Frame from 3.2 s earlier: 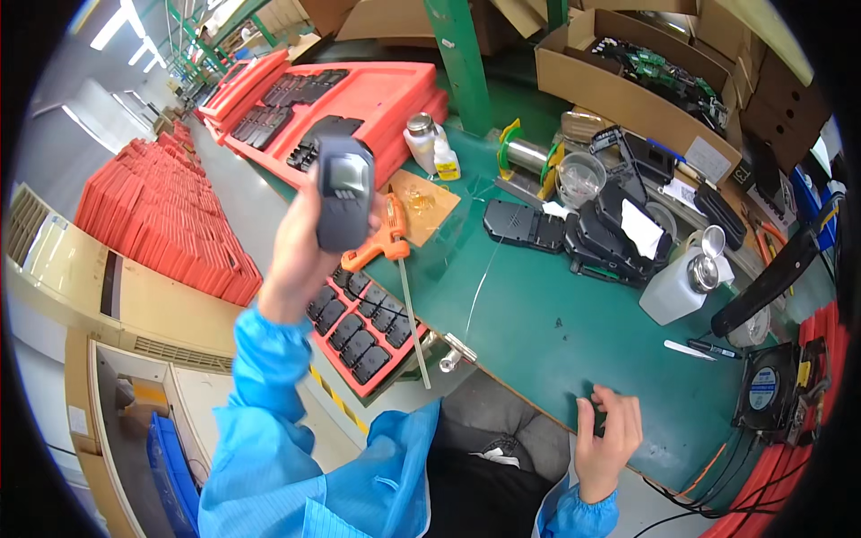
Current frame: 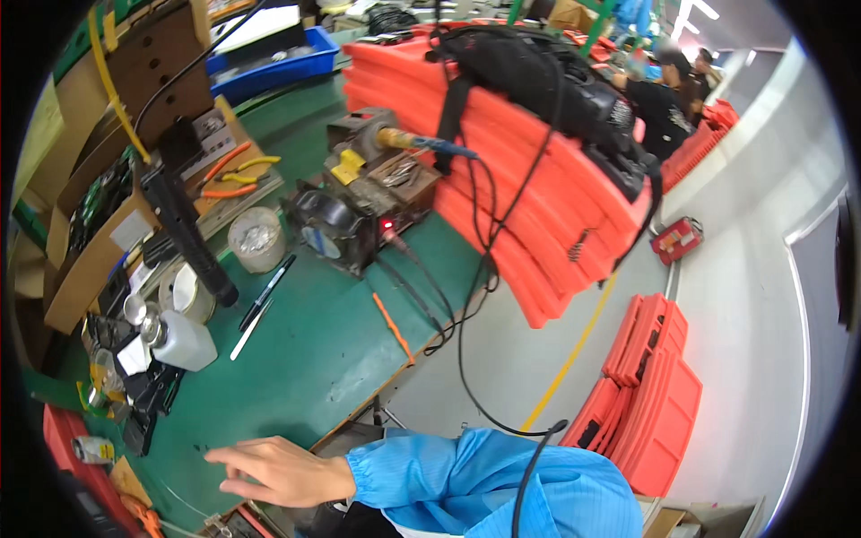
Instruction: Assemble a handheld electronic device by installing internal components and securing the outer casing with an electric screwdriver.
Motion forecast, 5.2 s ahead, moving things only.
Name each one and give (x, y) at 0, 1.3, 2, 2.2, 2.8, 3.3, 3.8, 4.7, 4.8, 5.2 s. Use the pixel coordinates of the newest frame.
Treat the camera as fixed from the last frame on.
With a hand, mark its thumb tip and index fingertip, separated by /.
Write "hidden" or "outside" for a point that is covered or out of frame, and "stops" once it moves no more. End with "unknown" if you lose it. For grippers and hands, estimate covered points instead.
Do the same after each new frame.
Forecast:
black handheld device with screen: hidden (217, 486) (197, 506) (190, 513) (201, 474) (210, 462) (213, 463) (262, 423) stops
wired test battery plug with yellow-green tab: hidden hidden hidden hidden (344, 501) (259, 466) (268, 475) hidden hidden hidden
left hand: (148, 530)/(134, 521) (205, 493)/(211, 452) (166, 532)/(182, 464) outside/(170, 471) (164, 498)/(191, 434) (180, 491)/(200, 419) (195, 488)/(216, 421) (251, 451)/(220, 408) stops
right hand: (238, 489)/(223, 464) (336, 499)/(322, 489) (331, 414)/(325, 400) (337, 404)/(331, 389) (347, 504)/(307, 488) (273, 472)/(255, 447) (278, 483)/(266, 463) (271, 439)/(253, 412) (271, 439)/(254, 413) (269, 439)/(259, 420)

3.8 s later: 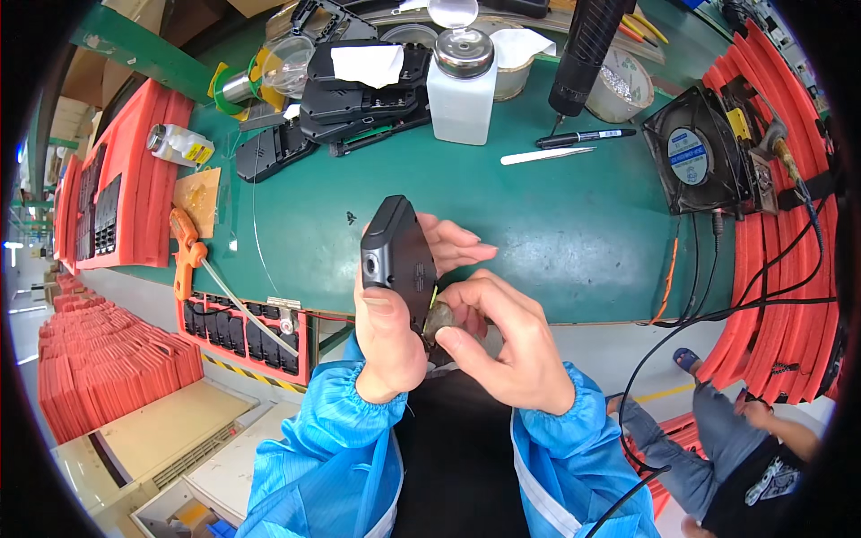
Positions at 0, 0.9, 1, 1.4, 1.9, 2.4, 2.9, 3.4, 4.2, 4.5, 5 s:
black handheld device with screen: (401, 269) (500, 263) (500, 264) (502, 265) (502, 264) (446, 335) (457, 346) (444, 318) (489, 274) (501, 267) (503, 264)
black electric screwdriver: (585, 51) (585, 51) (585, 51) (585, 51) (585, 51) (585, 51) (585, 51) (585, 51) (585, 51) (585, 51) (737, 195)
wired test battery plug with yellow-green tab: (437, 317) hidden hidden hidden hidden hidden hidden (490, 324) hidden hidden hidden
left hand: (359, 300)/(433, 215) (466, 288)/(455, 206) (469, 290)/(456, 206) (469, 293)/(453, 207) (471, 295)/(452, 206) (507, 362)/(449, 299) (517, 389)/(468, 313) (506, 361)/(452, 275) (490, 316)/(476, 238) (489, 307)/(491, 235) (480, 307)/(482, 237)
right hand: (442, 335)/(448, 303) (498, 290)/(488, 241) (499, 291)/(488, 241) (502, 292)/(486, 252) (499, 293)/(487, 249) (456, 367)/(454, 336) (454, 377)/(459, 342) (464, 365)/(497, 328) (535, 403)/(514, 368) (589, 34)/(659, 27) (793, 224)/(740, 75)

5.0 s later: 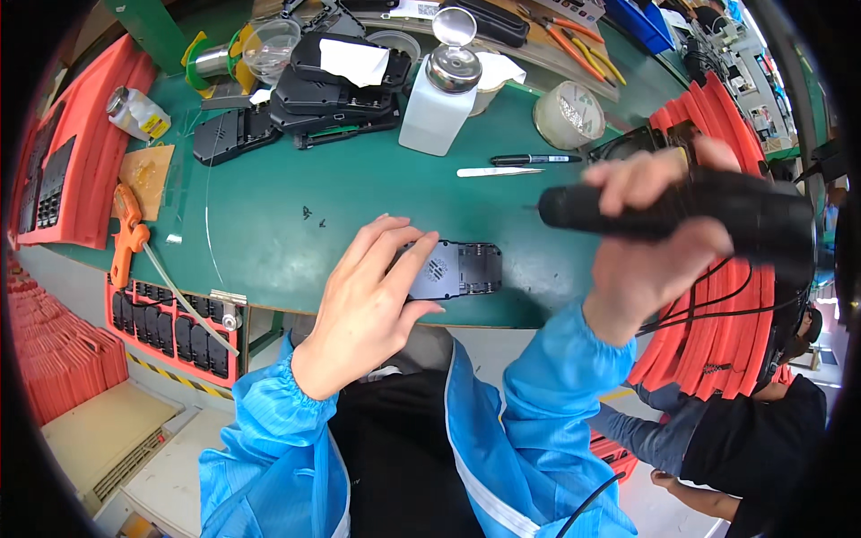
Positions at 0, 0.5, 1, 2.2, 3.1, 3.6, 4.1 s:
black electric screwdriver: (679, 215) (651, 245) (640, 248) (622, 305) (633, 299) (637, 308) (604, 328)
right hand: (725, 237)/(694, 126) (748, 299)/(661, 169) (602, 224)/(617, 184) (662, 318)/(690, 234) (593, 284)/(651, 240) (585, 274)/(641, 250) (627, 327)/(668, 244)

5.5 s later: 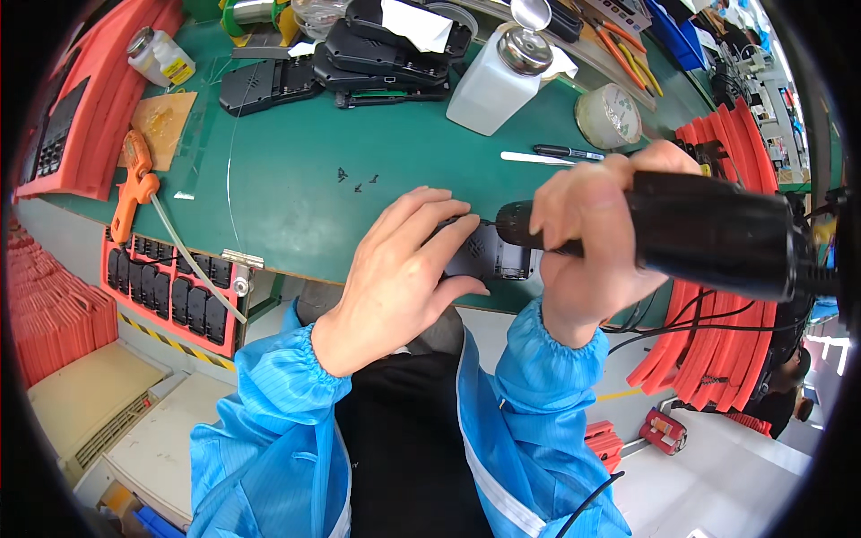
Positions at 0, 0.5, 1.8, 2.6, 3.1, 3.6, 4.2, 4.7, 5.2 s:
black electric screwdriver: (652, 231) (652, 299) (636, 323) (644, 298) (612, 196) (606, 200) (632, 234) (619, 305) (606, 314)
left hand: (465, 281)/(473, 222) (427, 248)/(422, 228) (456, 287)/(477, 219) (417, 252)/(415, 237) (447, 298)/(463, 247) (442, 285)/(461, 243) (432, 256)/(421, 232) (401, 240)/(408, 196) (435, 279)/(470, 219)
right hand: (598, 167)/(639, 149) (666, 308)/(711, 234) (554, 284)/(627, 257) (652, 289)/(702, 206) (547, 140)/(600, 93) (508, 141)/(569, 125) (598, 162)/(638, 107) (547, 267)/(621, 198) (475, 280)/(574, 228)

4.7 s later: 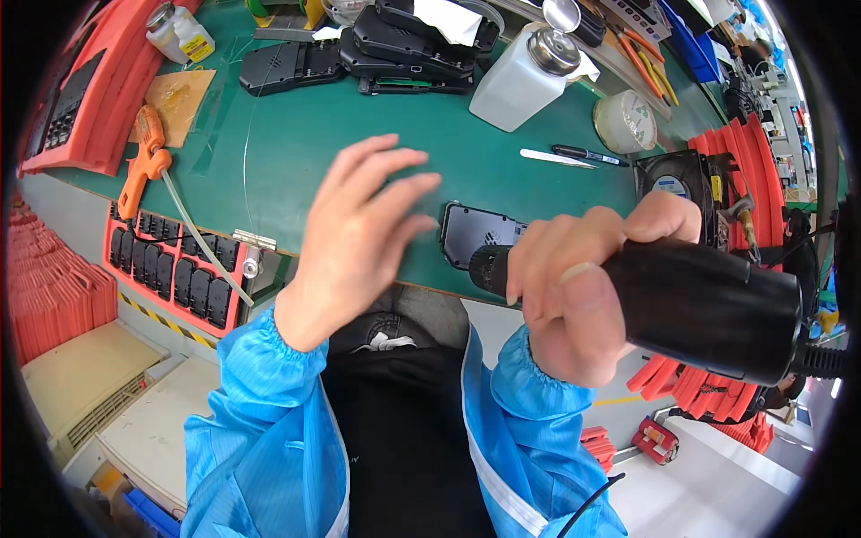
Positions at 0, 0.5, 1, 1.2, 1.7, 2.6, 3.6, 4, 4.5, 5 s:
black handheld device with screen: (482, 237) (482, 237) (482, 237) (482, 237) (482, 237) (502, 229) (472, 230) (476, 250) stops
black plastic back cover: hidden hidden hidden hidden hidden hidden (498, 225) (502, 217) (495, 201) (489, 191)
black electric screwdriver: (646, 296) (631, 306) (630, 305) (668, 317) (696, 130) (646, 78) stops
left hand: (417, 230)/(428, 186) (447, 272)/(488, 213) (451, 269)/(484, 219) (448, 272)/(460, 250) (416, 213)/(410, 184) (517, 273)/(477, 152) (505, 291)/(476, 163) (453, 261)/(434, 174) (450, 274)/(455, 211) (450, 275)/(454, 212)
right hand: (577, 257)/(644, 198) (503, 268)/(599, 223) (503, 255)/(600, 218) (594, 284)/(673, 222) (663, 73)/(688, 84) (484, 297)/(515, 274) (515, 294)/(523, 265) (536, 262)/(548, 245) (548, 221)/(546, 202) (655, 58)/(699, 78)

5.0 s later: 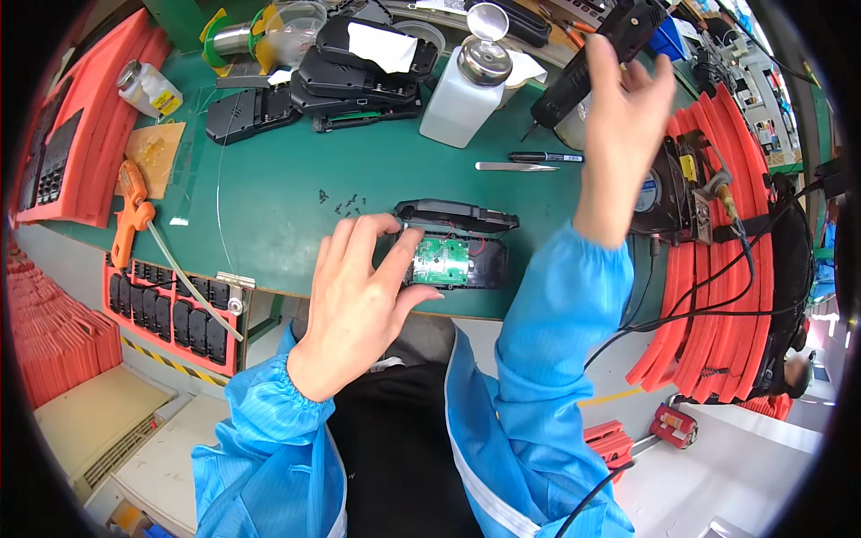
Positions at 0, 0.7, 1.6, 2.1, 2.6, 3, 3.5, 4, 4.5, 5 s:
black electric screwdriver: (589, 67) (588, 245) (569, 245) (571, 233) (587, 260) (591, 245) (594, 255) (598, 254) (583, 286) (572, 294)
left hand: (422, 294)/(416, 233) (423, 293)/(419, 231) (422, 292)/(419, 234) (423, 291)/(420, 236) (350, 233)/(346, 218) (426, 297)/(418, 232) (429, 296)/(422, 235) (427, 292)/(424, 234) (367, 242)/(364, 227) (426, 301)/(425, 232)
right hand: (598, 47)/(652, 58) (704, 369)/(668, 160) (445, 202)/(507, 152) (466, 187)/(519, 153) (582, 239)/(616, 163) (556, 215)/(592, 150) (509, 213)/(572, 173) (532, 203)/(586, 172) (568, 278)/(615, 199) (535, 282)/(593, 210)

